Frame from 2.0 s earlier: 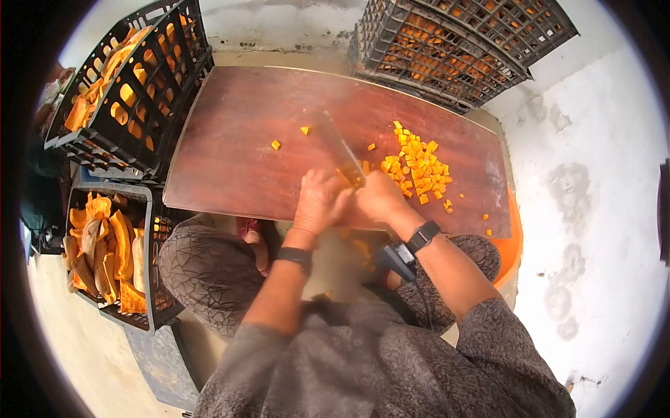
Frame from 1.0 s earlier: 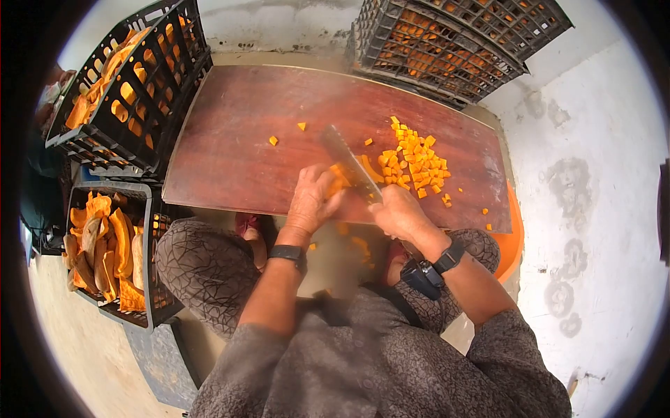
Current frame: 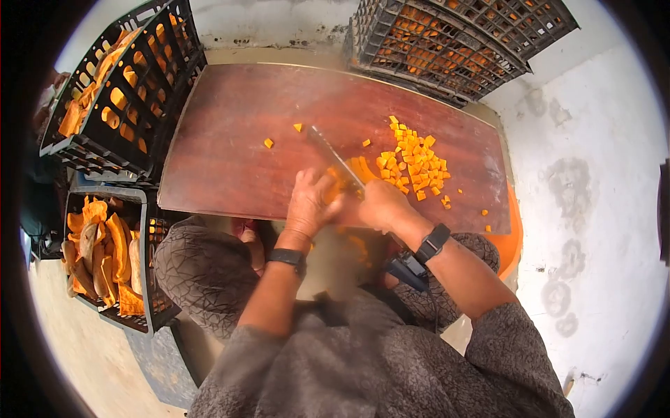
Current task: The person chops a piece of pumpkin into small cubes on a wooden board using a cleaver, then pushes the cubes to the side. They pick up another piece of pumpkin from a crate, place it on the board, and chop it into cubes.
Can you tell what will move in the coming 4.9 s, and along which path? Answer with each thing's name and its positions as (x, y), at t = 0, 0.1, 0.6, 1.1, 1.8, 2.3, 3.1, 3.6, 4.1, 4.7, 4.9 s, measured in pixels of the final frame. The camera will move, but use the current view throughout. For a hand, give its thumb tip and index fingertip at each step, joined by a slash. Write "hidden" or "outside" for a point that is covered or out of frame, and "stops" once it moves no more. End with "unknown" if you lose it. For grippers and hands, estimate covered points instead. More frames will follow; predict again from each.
steel cleaver: (337, 159) (335, 159) (330, 149) (337, 158) (344, 148) (355, 158) (357, 176) (349, 169) (346, 166) (340, 145) (345, 149)
orange pumpkin chunk: (335, 182) (334, 182) (336, 181) (335, 184) (336, 181) (338, 187) (338, 187) (338, 186) (338, 189) (327, 183) (304, 171)
left hand: (336, 197)/(332, 180) (336, 198)/(333, 180) (339, 197)/(337, 181) (339, 197)/(336, 182) (340, 194)/(333, 181) (338, 209)/(336, 182) (337, 205)/(335, 187) (338, 201)/(336, 185) (338, 204)/(338, 188) (331, 198)/(330, 184) (311, 187)/(308, 173)
right hand: (366, 206)/(367, 206) (364, 206)/(366, 207) (353, 194)/(358, 192) (357, 205)/(361, 207) (355, 191)/(359, 199) (374, 201)/(376, 202) (379, 216)/(388, 223) (374, 213)/(378, 216) (375, 210)/(374, 215) (356, 192)/(361, 193) (364, 194)/(369, 194)

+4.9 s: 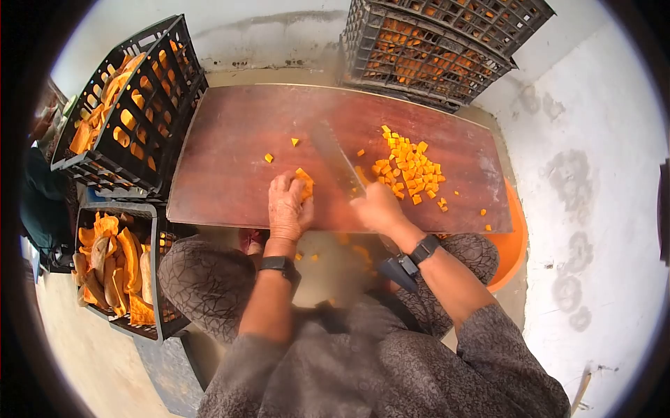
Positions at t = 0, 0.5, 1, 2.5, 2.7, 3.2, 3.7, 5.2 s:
steel cleaver: (338, 160) (397, 176) (394, 180) (386, 181) (388, 178) (376, 184) (381, 184) (372, 187)
orange pumpkin chunk: (303, 184) (285, 173) (275, 175) stops
pumpkin strip: hidden hidden hidden (343, 179) (343, 179) (351, 186) (356, 191) (357, 197)
left hand: (308, 197)/(304, 184) (295, 188)/(289, 166) (361, 209)/(375, 184) (333, 197)/(335, 184) (329, 192)/(329, 181) (345, 191)/(351, 184) (349, 199)/(347, 186) (344, 206)/(347, 198)
right hand: (358, 201)/(364, 201) (399, 213)/(403, 220) (399, 216)/(402, 221) (391, 216)/(400, 220) (393, 216)/(399, 222) (387, 219)/(397, 222) (390, 218)/(397, 223) (389, 225)/(395, 230)

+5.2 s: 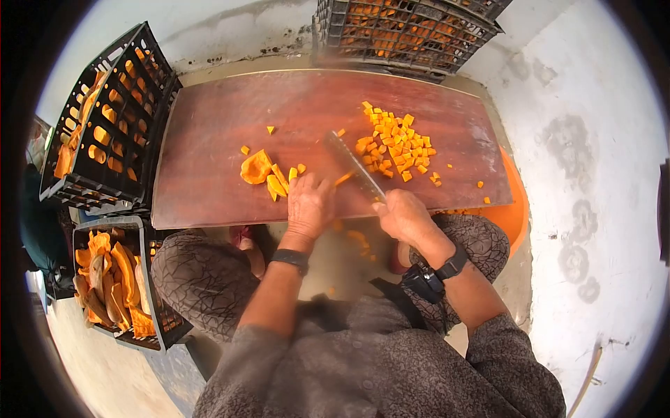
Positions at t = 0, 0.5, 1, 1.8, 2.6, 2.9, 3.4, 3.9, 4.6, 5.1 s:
steel cleaver: (356, 167) (353, 154) (354, 169) (351, 165) (353, 159) (352, 171) (345, 170) (344, 156) (347, 173) (337, 174)
right hand: (378, 206)/(385, 210) (366, 192)/(377, 199) (371, 208)/(384, 212) (375, 202)/(382, 208) (371, 200)/(381, 206) (372, 208)/(383, 214) (368, 207)/(377, 212) (364, 196)/(369, 203) (369, 212)/(378, 217) (362, 215)/(367, 219)

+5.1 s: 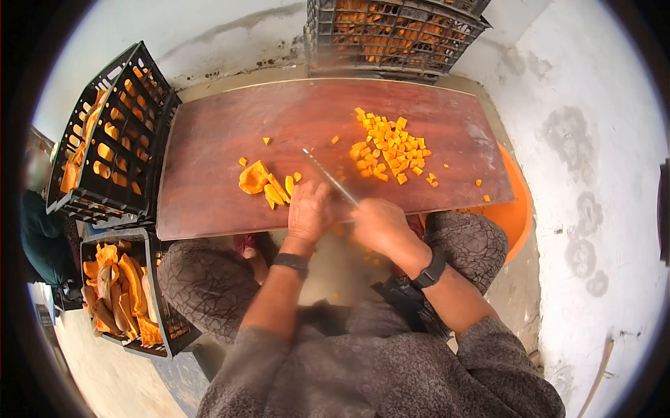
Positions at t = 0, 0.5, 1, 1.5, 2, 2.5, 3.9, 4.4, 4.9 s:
steel cleaver: (331, 180) (347, 156) (353, 171) (355, 172) (354, 172) (359, 166) (345, 171) (339, 155) (346, 174)
pumpkin strip: (289, 184) (289, 184) (298, 193) (299, 197) (321, 180) (335, 184) stops
left hand: (327, 198)/(327, 190) (321, 195)/(329, 178) (284, 184)/(284, 170) (288, 200)/(300, 187) (311, 187)/(313, 178) (323, 199)/(328, 180) (324, 197)/(319, 191) stops
right hand: (357, 219)/(362, 222) (364, 197)/(370, 204) (368, 203)/(374, 214) (373, 204)/(384, 211) (370, 206)/(380, 213) (375, 200)/(383, 208) (367, 205)/(376, 211) (356, 195)/(364, 201) (365, 211)/(379, 215)

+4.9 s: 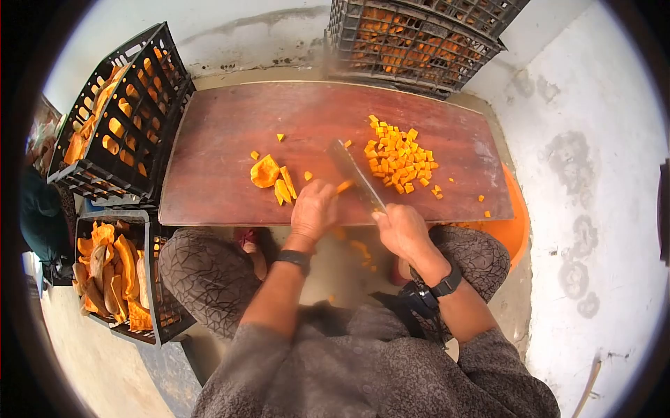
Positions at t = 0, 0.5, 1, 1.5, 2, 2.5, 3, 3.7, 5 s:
steel cleaver: (358, 178) (357, 182) (341, 164) (361, 164) (354, 184) (342, 174) (357, 172) (349, 185) (371, 177)
left hand: (333, 198)/(334, 193) (331, 198)/(332, 192) (331, 199)/(332, 194) (332, 197)/(335, 190) (333, 196)/(333, 189) (331, 198)/(332, 194) (331, 196)/(334, 191) (331, 199)/(333, 192) (296, 184)/(289, 171)
right hand: (374, 215)/(386, 221) (378, 217)/(390, 225) (360, 202)/(365, 206) (375, 201)/(383, 212) (372, 220)/(384, 226) (361, 212)/(365, 214) (371, 210)/(382, 218) (367, 224)/(378, 228) (380, 215)/(388, 223)

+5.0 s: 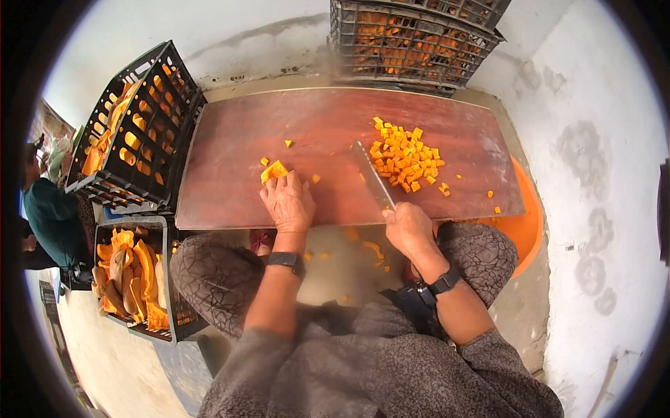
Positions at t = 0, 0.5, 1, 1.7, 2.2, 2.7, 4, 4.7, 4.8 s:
steel cleaver: (374, 177) (376, 179) (368, 182) (371, 179) (356, 184) (360, 185) (357, 180) (348, 178) (340, 173)
left hand: (304, 187)/(295, 174) (317, 187)/(317, 173) (320, 194)/(326, 175) (331, 198)/(333, 182) (339, 198)/(342, 188) (336, 200)/(336, 189) (336, 199)/(335, 195) stops
right hand: (384, 213)/(394, 221) (389, 213)/(399, 221) (384, 216)/(392, 223) (385, 213)/(397, 220) (374, 219)/(388, 226) (379, 219)/(393, 226) (378, 215)/(392, 221) (371, 216)/(378, 220) (361, 210)/(368, 213)

